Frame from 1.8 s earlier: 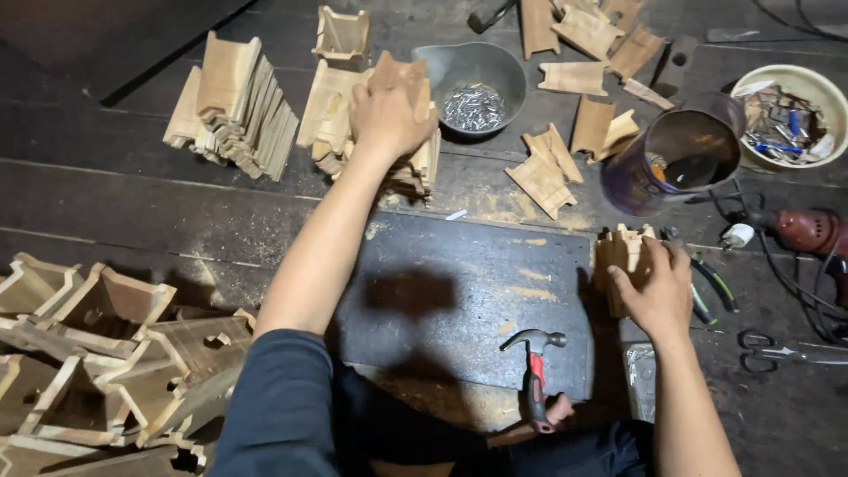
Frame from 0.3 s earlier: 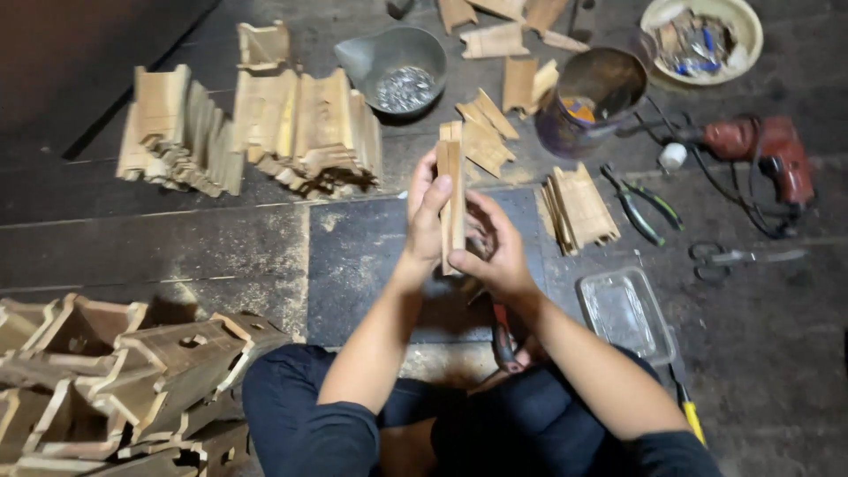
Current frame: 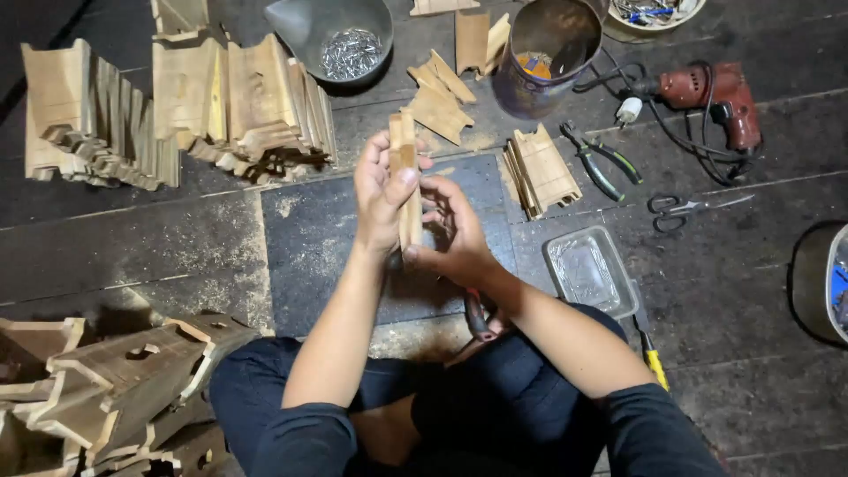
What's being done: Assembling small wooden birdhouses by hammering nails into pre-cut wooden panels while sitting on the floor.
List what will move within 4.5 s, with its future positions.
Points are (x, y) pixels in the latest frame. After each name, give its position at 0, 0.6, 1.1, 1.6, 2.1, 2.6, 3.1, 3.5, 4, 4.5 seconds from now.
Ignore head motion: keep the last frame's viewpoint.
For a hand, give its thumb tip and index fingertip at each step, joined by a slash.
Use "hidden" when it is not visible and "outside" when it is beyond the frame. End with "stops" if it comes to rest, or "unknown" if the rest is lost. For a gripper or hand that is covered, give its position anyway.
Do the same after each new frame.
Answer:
wooden panel with keyhole cutout: (398, 179) (348, 202) (366, 193) (385, 208) (385, 208) (385, 208) (385, 208) (385, 208) (385, 208) (374, 196)
wooden panel with keyhole cutout: (411, 179) (355, 201) (368, 199) (386, 210) stops
plain notched wooden panel: (57, 87) (57, 87) (57, 87) (57, 87) (37, 67) outside (252, 297) outside (355, 442) (437, 210)
pale notched wooden panel: hidden hidden hidden hidden hidden (38, 20) (335, 201) (417, 351) (422, 336) (465, 167)
left hand: (409, 164)/(404, 128) (331, 148)/(321, 148) (335, 184)/(330, 200) (301, 175)/(242, 169) (83, 85)/(16, 61) (50, 62)/outside (329, 354)/(231, 235) outside/(294, 453) outside/(337, 416) (408, 241)/(398, 193)
right hand: (399, 256)/(420, 176) (407, 254)/(411, 211) (482, 242)/(462, 224) (431, 264)/(433, 226) (430, 260)/(430, 227) (420, 248)/(419, 218) (314, 362)/(305, 292) outside/(362, 455) outside/(386, 434) (454, 244)/(461, 205)

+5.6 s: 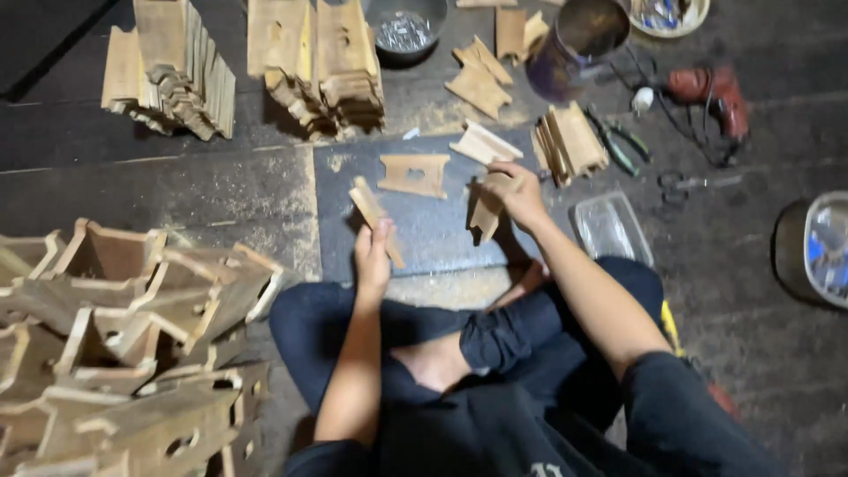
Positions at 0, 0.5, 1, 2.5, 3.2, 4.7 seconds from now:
wooden panel with keyhole cutout: (376, 221) (386, 267) (363, 220) (454, 215) (466, 220) (465, 223)
plain notched wooden panel: (488, 208) (470, 217) (450, 241) (486, 236) hidden hidden
left hand: (382, 223)/(389, 224) (404, 286)/(400, 284) (394, 260)/(366, 239) (473, 245)/(473, 225) (475, 241)/(467, 233) (475, 245)/(464, 237)
right hand: (491, 189)/(491, 166) (475, 224)/(470, 206) (479, 236)/(482, 219) (506, 235)/(503, 228) (502, 236)/(504, 224) (603, 252)/(611, 247)

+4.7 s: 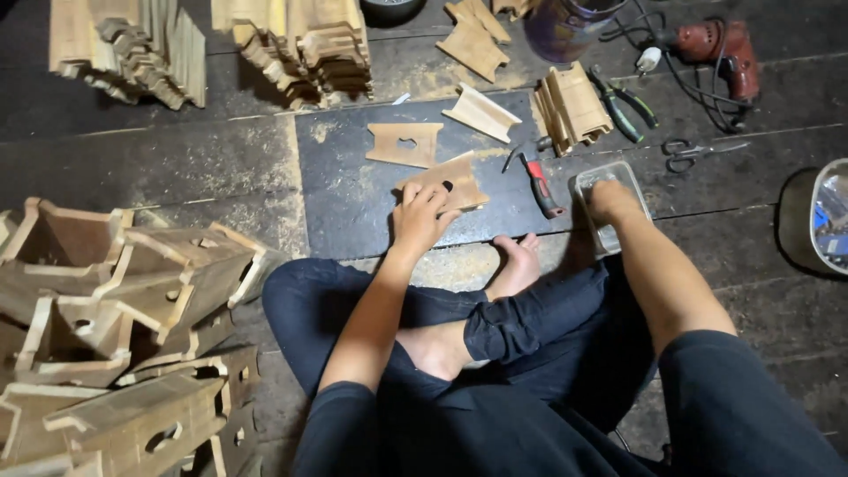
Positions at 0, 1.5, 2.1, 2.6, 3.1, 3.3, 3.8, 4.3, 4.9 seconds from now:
wooden panel with keyhole cutout: (447, 186) (444, 189) (441, 189) (440, 188) (447, 184) (447, 187) (452, 195) (461, 200) (450, 190)
right hand: (593, 210)/(601, 204) (478, 195)/(477, 195) (473, 201)/(461, 189) (473, 200)/(460, 198) (481, 201)/(469, 196) (495, 206)/(487, 194) (489, 208)/(497, 207) (490, 204)/(493, 199) (542, 204)/(534, 166)

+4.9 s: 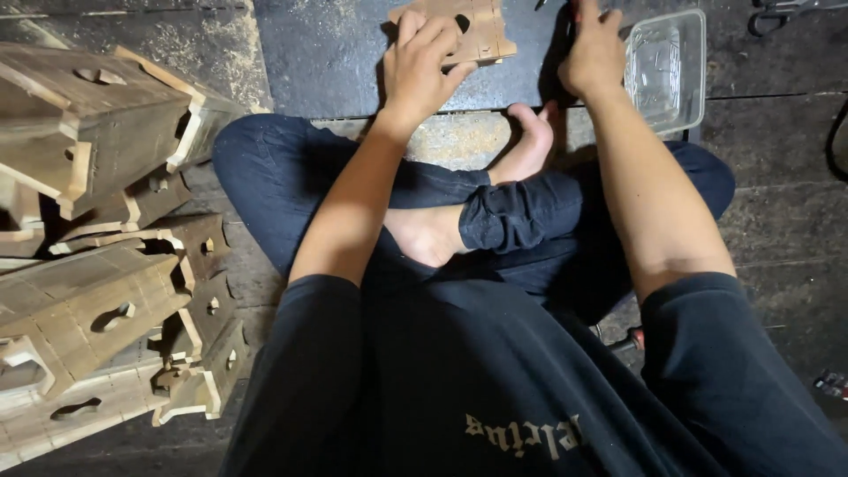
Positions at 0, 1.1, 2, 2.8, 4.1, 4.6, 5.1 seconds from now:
claw hammer with red and black handle: (580, 13) (540, 23) (546, 51) (524, 61) (516, 74) (562, 32) (556, 43)
wooden panel with keyhole cutout: (461, 24) (457, 25) (457, 19) (460, 27) (465, 14) (459, 30) (439, 28)
plain notched wooden panel: hidden hidden hidden hidden hidden (475, 66) (457, 64)
left hand: (470, 64)/(448, 54) (467, 64)/(449, 51) (450, 67)/(454, 46) (450, 66)/(456, 40) (471, 58)/(465, 46) (459, 61)/(456, 45) (422, 69)/(401, 42)
right hand: (574, 65)/(580, 5) (533, 70)/(542, 20) (533, 106)/(539, 78) (524, 106)/(530, 78) (514, 107)/(517, 84) (551, 71)/(562, 30) (640, 76)/(658, 64)

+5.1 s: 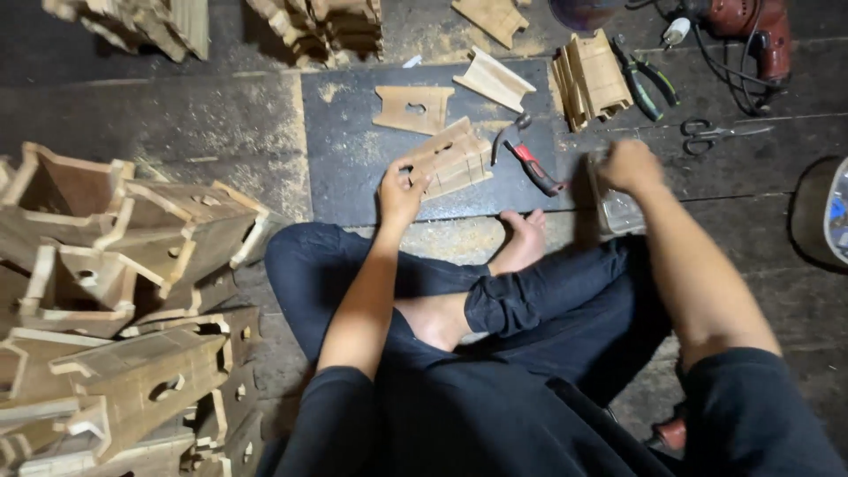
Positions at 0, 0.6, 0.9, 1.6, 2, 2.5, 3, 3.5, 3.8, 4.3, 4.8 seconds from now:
wooden panel with keyhole cutout: (441, 150) (443, 152) (459, 148) (465, 139) (479, 139) (479, 130) (474, 120) (473, 118) (464, 115) (468, 114) (473, 117)
plain notched wooden panel: (457, 172) (458, 177) (463, 175) (476, 169) (484, 165) (487, 156) (485, 143) hidden hidden hidden hidden
left hand: (431, 177)/(414, 161) (434, 183)/(418, 175) (442, 186)/(427, 175) (444, 179)/(430, 169) (455, 171)/(443, 162) (461, 163)/(445, 155) (454, 159)/(441, 151) (453, 163)/(441, 154) (455, 159)/(441, 152) (458, 159)/(446, 151) (461, 161)/(449, 153)
right hand: (601, 169)/(613, 161) (597, 186)/(616, 175) (592, 189)/(607, 181) (601, 168)/(605, 159) (641, 146)/(641, 130) (548, 172)/(535, 163) (574, 166)/(558, 155) (523, 149)/(513, 148) (477, 143)/(470, 135) (458, 140)/(455, 139) (465, 147)/(468, 148)

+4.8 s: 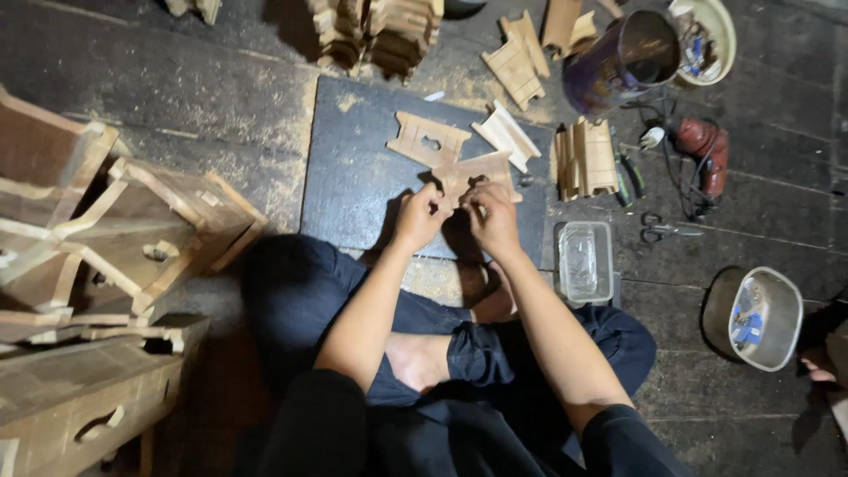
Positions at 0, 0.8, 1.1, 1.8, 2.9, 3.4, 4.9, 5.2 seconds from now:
claw hammer with red and black handle: (522, 184) (522, 184) (522, 184) (522, 184) (551, 218) (503, 222) (489, 225) (491, 226)
wooden panel with keyhole cutout: (476, 178) (493, 180) (492, 178) (486, 183) stops
right hand: (463, 204)/(467, 206) (478, 205)/(476, 203) (472, 206)/(475, 208) (532, 223)/(547, 209) (544, 239)/(546, 230) (493, 253)/(499, 225) (495, 249)/(494, 226) (497, 252)/(493, 233)

